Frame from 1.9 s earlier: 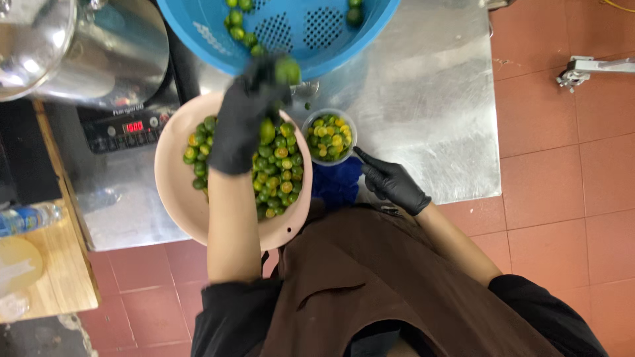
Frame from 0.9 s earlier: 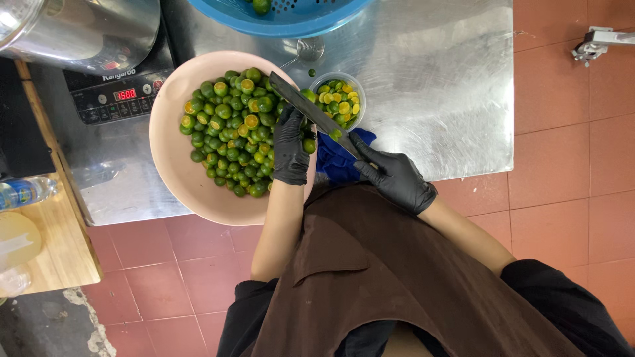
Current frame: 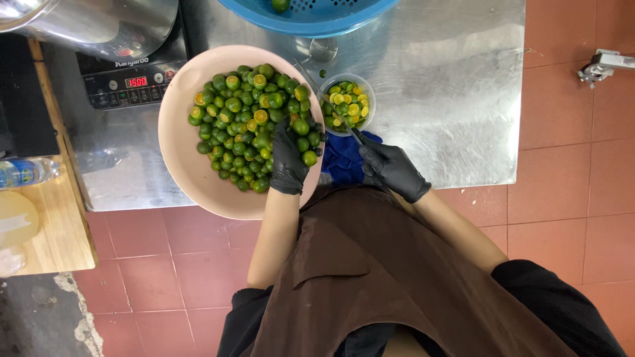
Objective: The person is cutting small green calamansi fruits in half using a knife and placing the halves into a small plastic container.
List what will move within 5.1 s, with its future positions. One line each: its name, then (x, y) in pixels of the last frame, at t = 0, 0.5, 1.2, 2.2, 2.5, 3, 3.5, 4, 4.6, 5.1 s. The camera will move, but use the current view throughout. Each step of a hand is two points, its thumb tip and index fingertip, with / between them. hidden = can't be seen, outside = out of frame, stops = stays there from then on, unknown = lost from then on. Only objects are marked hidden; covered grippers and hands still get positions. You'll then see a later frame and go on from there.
long kitchen knife: (337, 115) (329, 115) (342, 109) (326, 124) (342, 111) (336, 124) (326, 126) (342, 110) (329, 114) (336, 108)
handful of green calamansi: (306, 141) (314, 134) (291, 134) (302, 126) (307, 129) (305, 134) (300, 122) (302, 128) (320, 118) (331, 122)
left hand: (284, 115)/(309, 119) (305, 104)/(312, 93) (282, 115)/(295, 108) (307, 113)/(305, 106) (302, 119)/(310, 111) (300, 117)/(305, 106) (310, 119)/(305, 111) (290, 126)/(300, 112) (311, 116)/(312, 106) (326, 126)/(322, 117)
right hand: (360, 150)/(353, 142) (358, 161)/(354, 133) (358, 138)/(351, 119) (361, 166)/(356, 141) (360, 143)/(353, 124) (361, 163)/(352, 139) (361, 168)/(355, 142) (361, 140)/(354, 124) (360, 160)/(354, 133) (359, 145)/(354, 123)

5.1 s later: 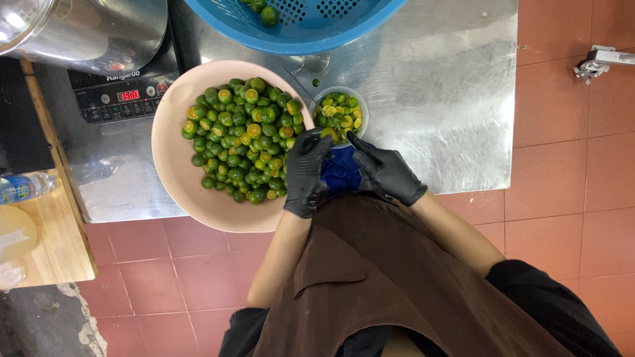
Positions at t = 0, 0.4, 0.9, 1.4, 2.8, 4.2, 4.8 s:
long kitchen knife: (331, 122) (341, 139) (329, 117) (355, 118) (340, 126) (334, 130) (330, 142)
handful of green calamansi: hidden hidden outside (283, 3) (305, 149) (310, 134) (299, 127)
right hand: (355, 158)/(350, 135) (358, 162)/(352, 140) (357, 151)/(350, 132) (375, 145)/(369, 127) (366, 161)/(358, 142) (364, 164)/(354, 146) (368, 179)/(360, 152)

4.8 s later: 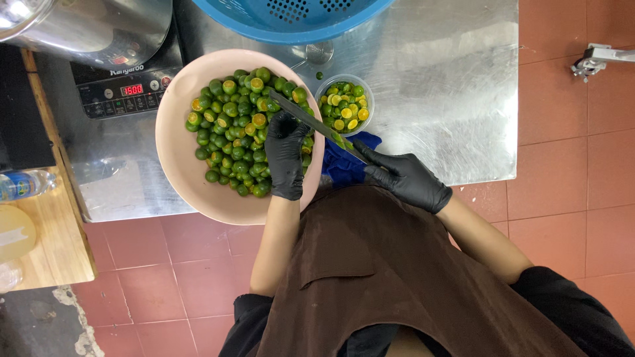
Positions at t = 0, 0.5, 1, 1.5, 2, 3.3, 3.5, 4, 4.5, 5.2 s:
long kitchen knife: (326, 132) (328, 113) (328, 127) (329, 123) (341, 112) (360, 115) (356, 109) (359, 110) (325, 113) (345, 104)
handful of green calamansi: hidden hidden hidden outside outside (311, 103) (300, 122) (308, 126) (308, 118) (296, 129)
left hand: (307, 127)/(297, 114) (272, 94)/(237, 66) outside outside (322, 3)/outside (310, 94)/(311, 80) (288, 106)/(303, 100) (298, 117)/(310, 105) (317, 111)/(312, 101) (290, 118)/(297, 105)
right hand: (365, 169)/(357, 142) (352, 145)/(350, 111) (352, 158)/(356, 119) (354, 155)/(356, 119) (364, 147)/(362, 118) (387, 155)/(379, 137) (376, 165)/(370, 148) (377, 163)/(372, 133) (359, 156)/(354, 126) (362, 131)/(353, 111)

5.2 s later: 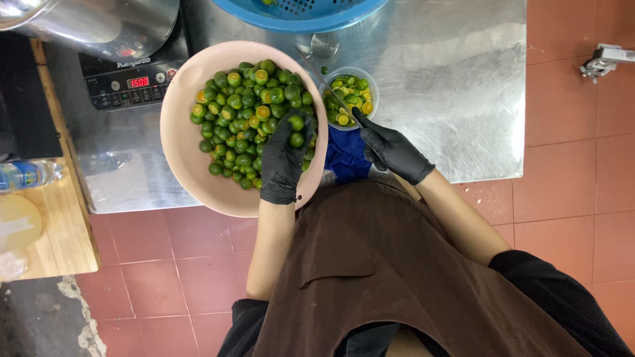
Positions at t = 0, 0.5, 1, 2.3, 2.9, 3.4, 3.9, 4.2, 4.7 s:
long kitchen knife: (344, 105) (323, 112) (347, 108) (322, 95) (324, 111) (327, 102) (336, 100) (340, 91) (338, 110)
handful of green calamansi: (297, 131) (310, 114) (287, 123) (308, 118) hidden hidden hidden hidden hidden
handful of green calamansi: hidden hidden hidden hidden (293, 8) (272, 21) outside (228, 67) (301, 121)
left hand: (290, 120)/(297, 107) (313, 111)/(307, 103) (292, 126)/(296, 112) (316, 128)/(306, 112) (296, 23)/outside (270, 30)/(263, 23) outside (235, 59)/(224, 33) (294, 108)/(307, 96)
right hand: (362, 132)/(353, 112) (360, 158)/(352, 130) (359, 130)/(351, 118) (345, 119)/(338, 95) (345, 134)/(356, 102) (349, 126)/(358, 103) (352, 125)/(362, 103) (363, 128)/(367, 110) (363, 145)/(356, 129)

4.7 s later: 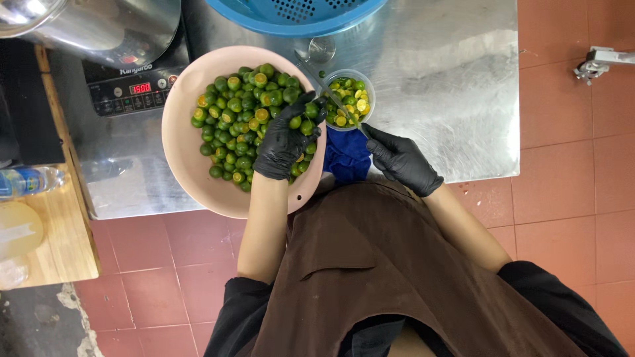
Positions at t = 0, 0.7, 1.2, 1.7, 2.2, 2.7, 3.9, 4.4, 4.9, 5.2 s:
long kitchen knife: (343, 108) (328, 112) (344, 104) (325, 113) (357, 99) (367, 102) (340, 107) (354, 128) (349, 122) (343, 122)
handful of green calamansi: (306, 119) (309, 116) (296, 136) (305, 112) (322, 98) (308, 111) (313, 120) hidden hidden hidden
left hand: (299, 106)/(312, 95) (313, 106)/(311, 98) (292, 117)/(294, 118) (305, 118)/(297, 100) (325, 102)/(322, 93) (324, 116)/(322, 91) (324, 126)/(307, 107) (356, 111)/(352, 80) outside outside
right hand: (367, 143)/(360, 127) (355, 153)/(356, 122) (360, 127)/(350, 124) (359, 153)/(350, 130) (381, 136)/(368, 120) (377, 131)/(370, 110) (362, 137)/(357, 115) (364, 152)/(376, 114) (369, 153)/(376, 124) (366, 155)/(370, 123)

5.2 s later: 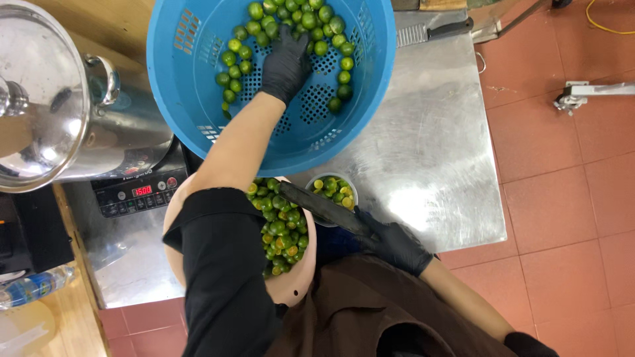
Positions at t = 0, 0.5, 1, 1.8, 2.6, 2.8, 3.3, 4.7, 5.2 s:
long kitchen knife: (331, 211) (333, 209) (340, 209) (318, 226) (324, 221) (317, 219) (319, 216) (324, 211) (335, 202)
handful of green calamansi: (297, 40) (281, 48) (244, 125) (297, 218) (308, 229) (312, 225) (313, 221) (311, 214) (312, 212)
left hand: (308, 59)/(305, 30) (284, 28)/(283, 34) (231, 110)/(247, 97) (309, 213)/(302, 210) (297, 216)/(308, 206) (303, 212)/(312, 201) (311, 206)/(310, 201) (322, 207)/(317, 201) (306, 222)/(310, 206)
right hand: (358, 241)/(357, 207) (357, 240)/(359, 210) (362, 238)/(360, 213) (358, 262)/(345, 234) (354, 255)/(343, 226) (352, 254)/(343, 225) (353, 253)/(345, 223) (361, 241)/(348, 214) (361, 228)/(348, 203)

